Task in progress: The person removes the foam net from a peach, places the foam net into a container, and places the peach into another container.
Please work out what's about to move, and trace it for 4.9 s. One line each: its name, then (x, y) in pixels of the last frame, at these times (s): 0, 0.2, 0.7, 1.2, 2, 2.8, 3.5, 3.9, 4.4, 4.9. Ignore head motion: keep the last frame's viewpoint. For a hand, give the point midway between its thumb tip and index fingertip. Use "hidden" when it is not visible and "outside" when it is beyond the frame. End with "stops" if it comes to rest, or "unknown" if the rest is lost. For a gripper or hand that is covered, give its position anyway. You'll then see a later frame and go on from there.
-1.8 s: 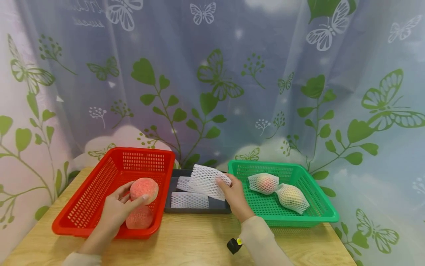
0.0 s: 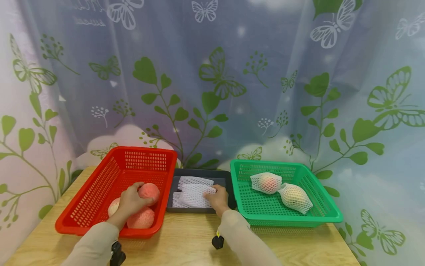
left hand: (153, 188) (154, 190) (155, 192) (155, 192) (154, 187) (180, 176) (225, 197) (237, 205) stops
right hand: (207, 189) (206, 190) (207, 190) (207, 188) (205, 182) (231, 158) (259, 155) (266, 158) (266, 170) (263, 177)

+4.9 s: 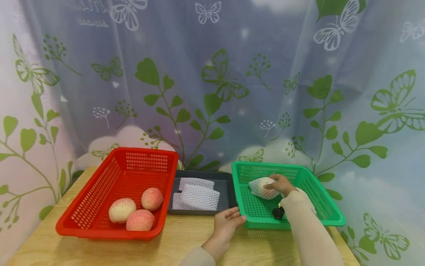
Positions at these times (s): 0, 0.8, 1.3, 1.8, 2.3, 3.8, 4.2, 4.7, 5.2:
yellow-pink peach: (266, 188) (265, 188) (266, 189) (266, 186) (266, 180) (215, 207) (205, 220) (202, 221) (201, 221)
white foam net: (264, 188) (262, 188) (264, 189) (263, 186) (263, 180) (215, 206) (204, 218) stops
left hand: (242, 209) (241, 209) (241, 209) (241, 208) (242, 209) (204, 202) (198, 216) stops
right hand: (265, 179) (262, 182) (263, 182) (263, 180) (264, 174) (220, 199) (210, 211) stops

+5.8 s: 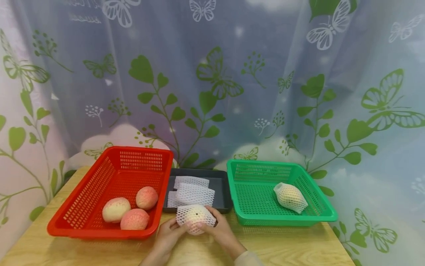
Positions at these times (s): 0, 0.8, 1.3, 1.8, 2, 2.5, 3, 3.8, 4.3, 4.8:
left hand: (190, 215) (185, 210) (188, 209) (193, 200) (189, 196) (167, 196) (160, 201) (164, 198) (185, 203) (192, 211)
right hand: (203, 209) (204, 210) (204, 209) (211, 196) (219, 193) (237, 194) (244, 198) (239, 195) (218, 196) (204, 205)

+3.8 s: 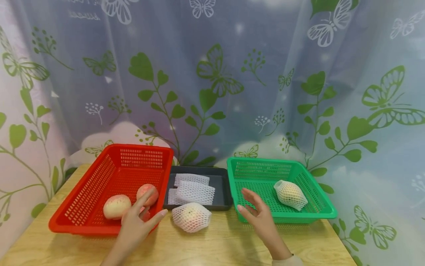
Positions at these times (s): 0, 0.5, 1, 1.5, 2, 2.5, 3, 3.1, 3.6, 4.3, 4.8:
yellow-pink peach: (192, 217) (192, 217) (192, 217) (193, 216) (193, 216) (193, 216) (197, 212) (199, 211) (203, 205) (211, 202) (205, 206)
white foam net: (192, 217) (192, 217) (192, 217) (193, 216) (193, 216) (193, 216) (197, 212) (199, 211) (203, 205) (211, 202) (207, 206)
left hand: (164, 195) (185, 200) (193, 208) (191, 210) (191, 211) (191, 212) (195, 208) (197, 207) (196, 202) (192, 203) (195, 204)
right hand: (239, 193) (218, 194) (204, 202) (199, 207) (198, 207) (198, 208) (201, 204) (202, 203) (208, 199) (216, 195) (213, 199)

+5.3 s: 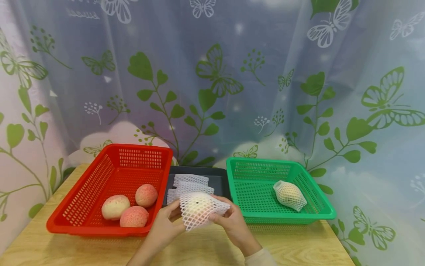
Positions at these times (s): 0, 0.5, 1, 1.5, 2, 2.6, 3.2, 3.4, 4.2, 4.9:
yellow-pink peach: (199, 208) (194, 214) (193, 215) (188, 210) (173, 199) (136, 181) (114, 177) (117, 180) (124, 186) (126, 187)
white foam net: (202, 209) (197, 216) (196, 216) (198, 208) (202, 198) (206, 174) (198, 169) (198, 170) (198, 181) (198, 181)
left hand: (193, 206) (192, 213) (191, 211) (184, 205) (174, 193) (137, 174) (117, 171) (120, 173) (129, 180) (131, 182)
right hand: (209, 202) (209, 209) (209, 207) (210, 199) (213, 189) (216, 170) (208, 168) (207, 170) (205, 185) (205, 186)

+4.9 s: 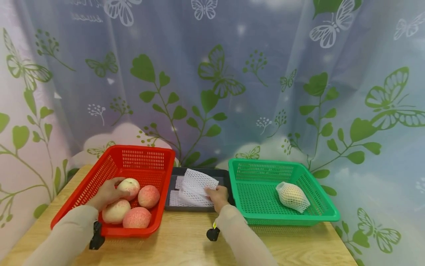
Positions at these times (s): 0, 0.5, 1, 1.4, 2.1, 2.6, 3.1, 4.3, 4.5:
left hand: (134, 183) (135, 183) (134, 182) (135, 177) (133, 170) (166, 171) (197, 179) (235, 205) (238, 206)
right hand: (208, 187) (208, 186) (209, 182) (214, 177) (218, 164) (244, 156) (273, 160) (292, 183) (289, 185)

